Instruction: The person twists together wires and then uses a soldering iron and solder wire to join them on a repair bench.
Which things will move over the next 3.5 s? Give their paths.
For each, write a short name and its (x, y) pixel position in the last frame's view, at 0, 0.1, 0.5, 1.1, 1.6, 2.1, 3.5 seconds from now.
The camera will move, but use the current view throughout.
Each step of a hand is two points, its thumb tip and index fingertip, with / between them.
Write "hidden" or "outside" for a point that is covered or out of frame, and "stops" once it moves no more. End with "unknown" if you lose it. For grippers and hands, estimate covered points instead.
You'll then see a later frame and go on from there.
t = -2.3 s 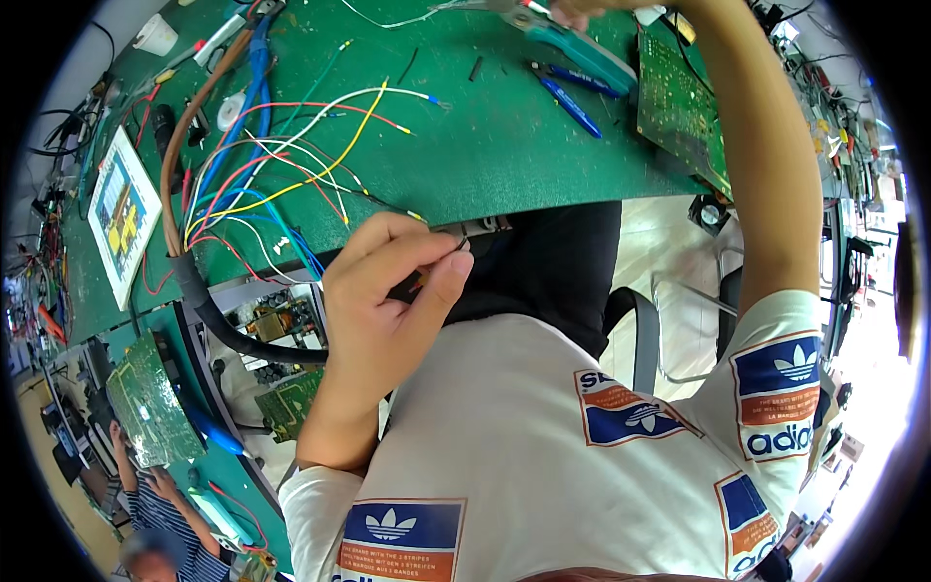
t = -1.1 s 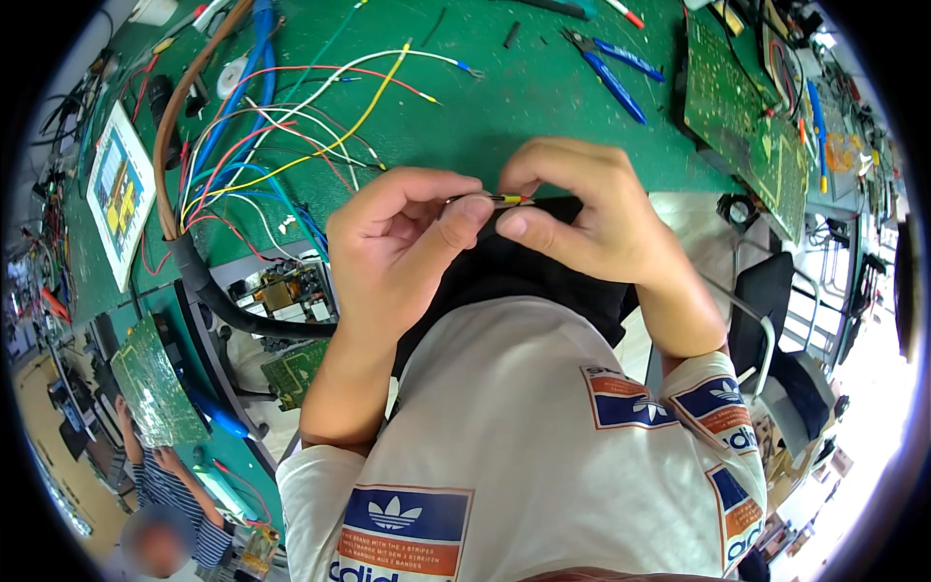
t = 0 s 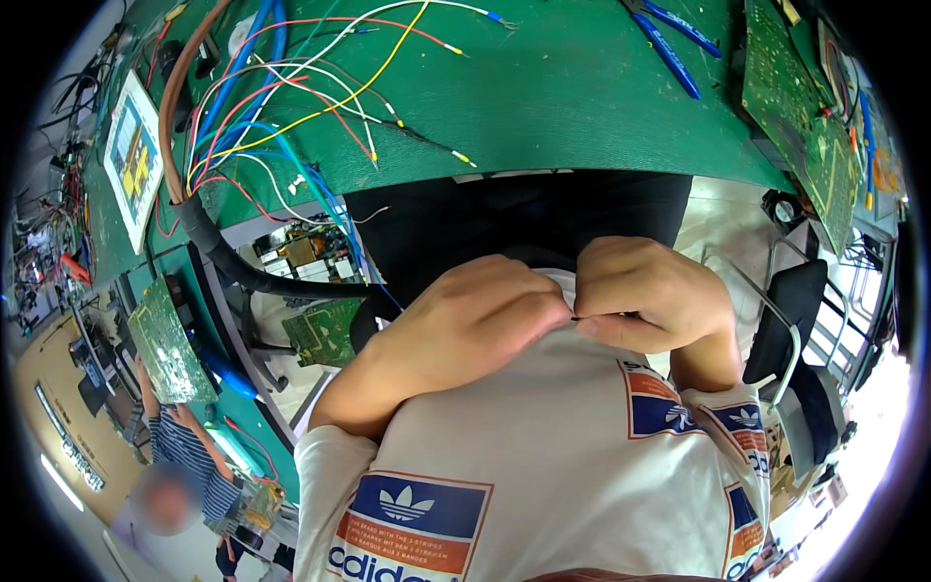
short black wire with yellow ferrule: (577, 319) (575, 318) (576, 285) (635, 254) (602, 233) (527, 264) (560, 117)
red wire with stripped end: (329, 105) (329, 105) (329, 105) (329, 105) (329, 105) (329, 105) (244, 29)
left hand: (544, 324)/(557, 312) (546, 325)/(558, 313) (552, 284)/(554, 278) (440, 208)/(438, 197) (530, 171)/(553, 114) (511, 265)/(510, 255) (205, 58)/(230, 4)
right hand: (582, 330)/(587, 321) (584, 330)/(592, 321) (589, 296)/(596, 286) (640, 267)/(654, 260) (605, 250)/(622, 236) (536, 271)/(541, 251) (554, 132)/(555, 126)

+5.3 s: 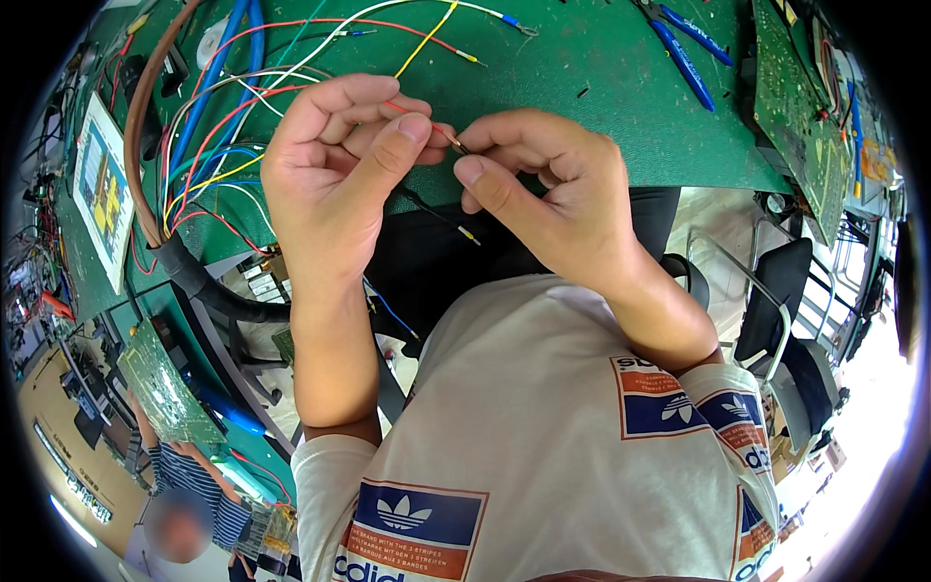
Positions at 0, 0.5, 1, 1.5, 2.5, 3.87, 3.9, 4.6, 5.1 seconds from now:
short black wire with yellow ferrule: (465, 151) (481, 147) (521, 219) (536, 241) (645, 153) (620, 185) (621, 186) (617, 187) (618, 124)
black heat-shrink tube: outside outside outside outside outside (554, 184) (553, 184) (551, 182) (444, 129)
red wire with stripped end: hidden (362, 108) (324, 124) stops
right hand: (462, 172)/(463, 150) (479, 170)/(478, 147) (510, 239)/(518, 178) (548, 258)/(559, 216) (670, 176)/(665, 154) (656, 203)/(664, 190) (656, 203)/(664, 189) (654, 205)/(665, 187) (657, 149)/(664, 133)

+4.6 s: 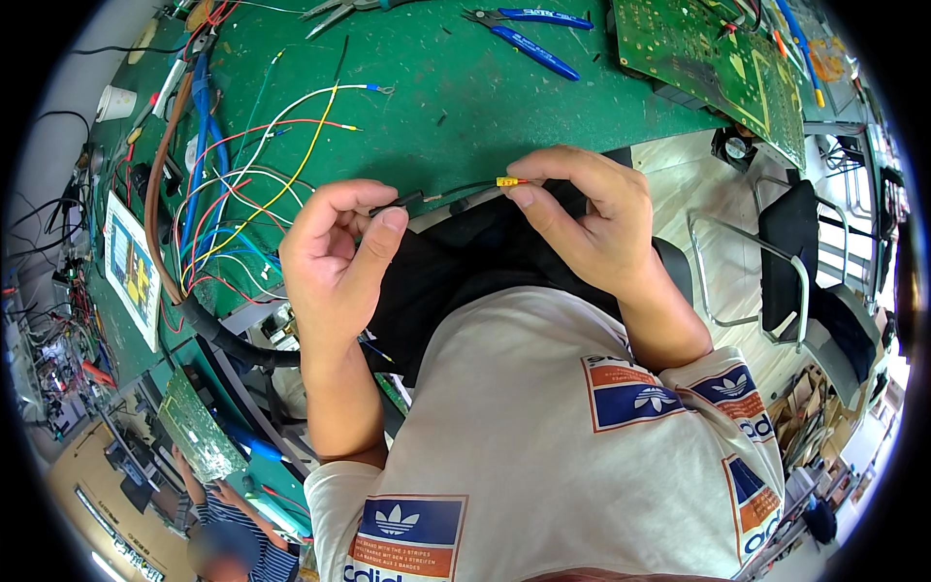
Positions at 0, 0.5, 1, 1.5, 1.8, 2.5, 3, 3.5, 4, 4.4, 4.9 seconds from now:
short black wire with yellow ferrule: (471, 186) (475, 133) (473, 85) stops
black heat-shrink tube: (397, 202) (323, 190) (362, 236) (373, 216) (365, 196) (369, 206) (348, 198) (347, 198) (344, 197) (338, 196) hidden
red wire with stripped end: (255, 201) (255, 201) (255, 201) (247, 210) (302, 229) (315, 202) (267, 195) (263, 196) (269, 197) (302, 202) (323, 182)
left hand: (399, 215)/(385, 188) (318, 208)/(310, 181) (358, 244)/(355, 217) (311, 235)/(298, 225) (306, 216)/(308, 191) (306, 195)/(306, 168) (328, 197)/(322, 170) (325, 196)/(317, 169) (339, 201)/(333, 175) (326, 196)/(323, 175) (307, 194)/(282, 168)
right hand: (518, 189)/(516, 169) (519, 139)/(515, 122) (392, 243)/(380, 215) (397, 217)/(394, 203) (392, 204)/(392, 188) (396, 212)/(396, 200) (368, 212)/(365, 185) (369, 208)/(371, 185) (371, 205)/(378, 186) (384, 200)/(384, 190) (406, 184)/(410, 180)

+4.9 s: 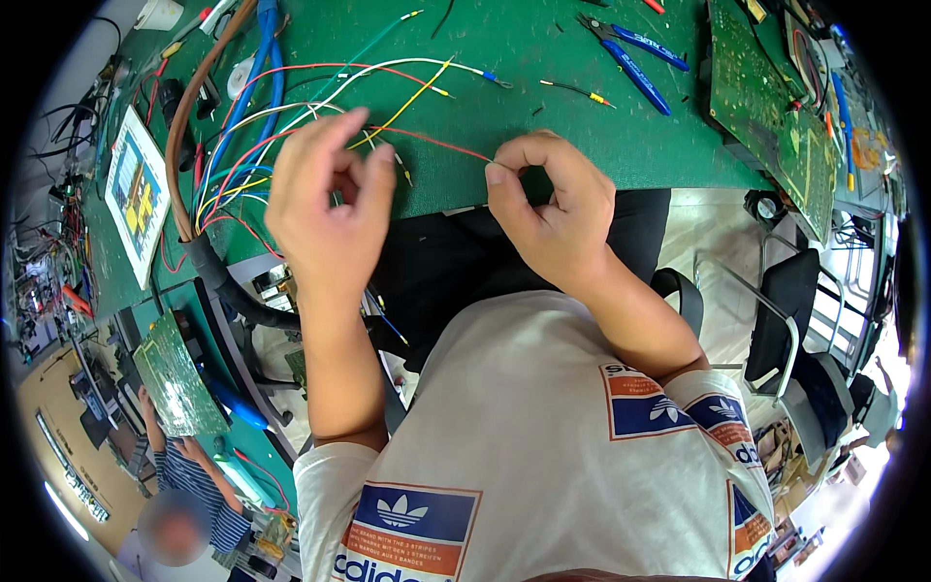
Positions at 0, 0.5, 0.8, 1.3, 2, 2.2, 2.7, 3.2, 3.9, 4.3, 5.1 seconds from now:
short black wire with yellow ferrule: (576, 90) (576, 90) (576, 90) (569, 93) (546, 150) (545, 155) (546, 140) (542, 135) (516, 148) stops
red wire with stripped end: (429, 140) (433, 141) (461, 137) (483, 137) (489, 130) (493, 132) (472, 130) (461, 127) (471, 141) stops
left hand: (378, 148)/(361, 112) (386, 139)/(387, 114) (438, 144)/(446, 126) (468, 142)/(470, 128) (470, 132)/(476, 118) (474, 132)/(481, 118) (467, 131)/(465, 120) (457, 133)/(450, 123) (453, 162)/(450, 135) (458, 144)/(454, 135) (460, 145)/(456, 136)
right hand: (492, 167)/(504, 164) (492, 170)/(503, 168) (527, 147)/(538, 124) (586, 97)/(579, 85) (558, 154)/(557, 114) (557, 155)/(552, 122) (559, 135)/(541, 123) (523, 143)/(527, 128) (512, 153)/(514, 142) stops

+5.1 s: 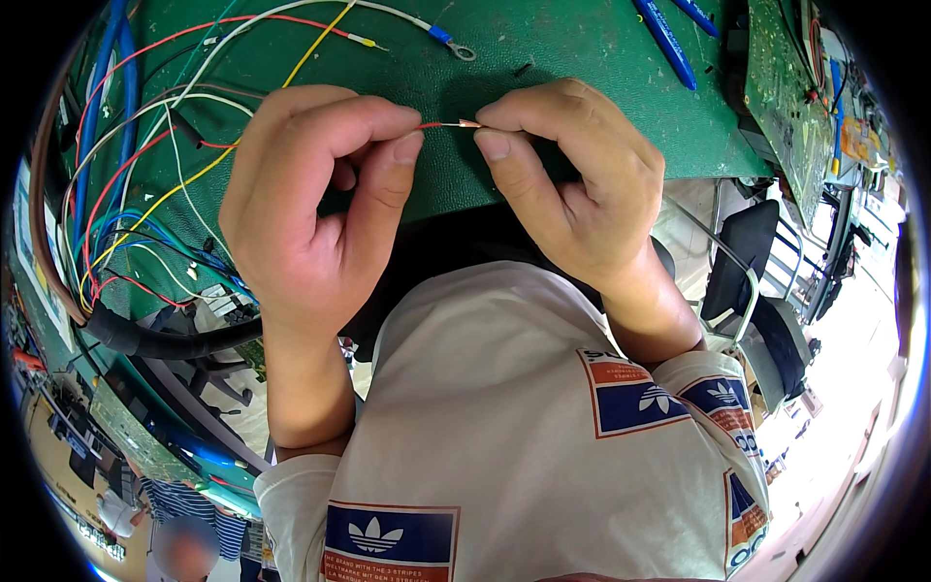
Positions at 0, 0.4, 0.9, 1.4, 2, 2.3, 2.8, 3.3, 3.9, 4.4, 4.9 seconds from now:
short black wire with yellow ferrule: (486, 128) (483, 129) (496, 130) (493, 126) (476, 126) (468, 119) (481, 115) (494, 107) (501, 107) (502, 115) (517, 121)
black heat-shrink tube: (185, 128) (187, 128) (189, 128) (187, 127) (193, 124) (195, 123) (202, 115) (203, 116) (209, 112) (204, 118) (212, 115)
red wire with stripped end: (428, 125) (433, 128) (439, 126) (438, 121) (443, 124) (441, 119) (458, 116) (464, 110) (472, 116) (465, 116) (461, 119)
left hand: (403, 124)/(398, 116) (403, 136)/(396, 115) (417, 126)/(410, 113) (419, 127)/(408, 113) (417, 125)/(413, 102) (400, 145)/(409, 117) (440, 130)/(438, 109) (445, 111)/(447, 94) (461, 112)/(461, 98) (448, 115)/(450, 100) (430, 121)/(439, 102)
right hand: (479, 134)/(490, 121) (476, 139)/(487, 121) (471, 135)/(485, 109) (470, 131)/(483, 111) (473, 128)/(484, 115) (479, 125)/(484, 114) (482, 121)/(488, 109) (481, 123)/(489, 107) (482, 128)/(486, 115) (476, 132)/(484, 116) (481, 138)/(481, 102)

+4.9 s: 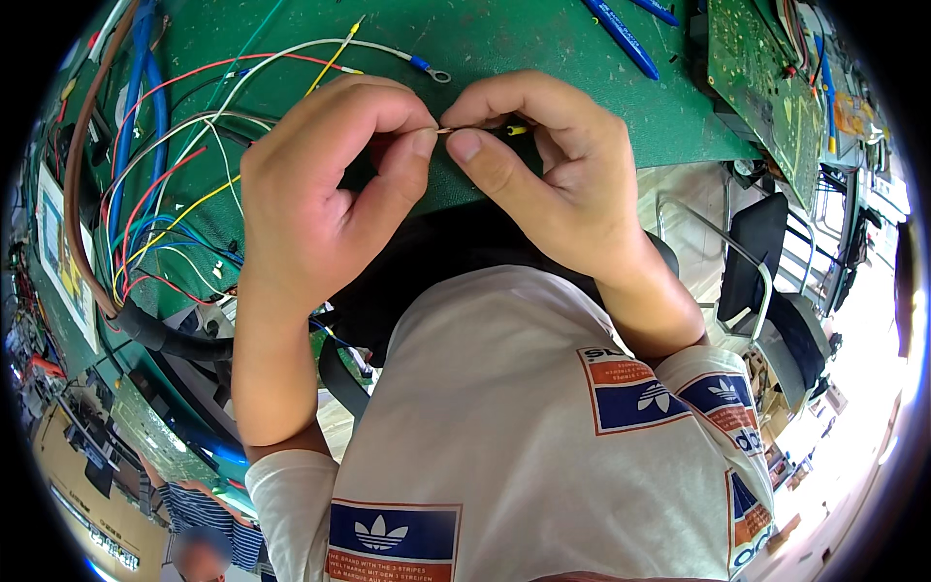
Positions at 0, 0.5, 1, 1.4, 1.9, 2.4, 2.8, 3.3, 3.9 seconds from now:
short black wire with yellow ferrule: (480, 128) (473, 129) (476, 120) (467, 118) (445, 126) (456, 107) (460, 106) (461, 123) (466, 120)
red wire with stripped end: (433, 131) (428, 137) (407, 121) (428, 117) (386, 133) (410, 119) (437, 117) (389, 130) (401, 132)
left hand: (409, 136)/(413, 119) (417, 138)/(408, 136) (424, 139)/(411, 103) (401, 119)/(409, 101) (409, 137)/(410, 120) (402, 124)/(412, 100) (407, 112)/(425, 99) (422, 131)/(408, 122) (433, 129)/(418, 119)
right hand: (452, 145)/(450, 116) (448, 149)/(448, 129) (449, 131)/(451, 114) (449, 126)/(449, 110) (455, 133)/(451, 126) (457, 127)/(452, 113) (458, 129)/(454, 114) (450, 141)/(451, 119) (465, 119)/(462, 102)

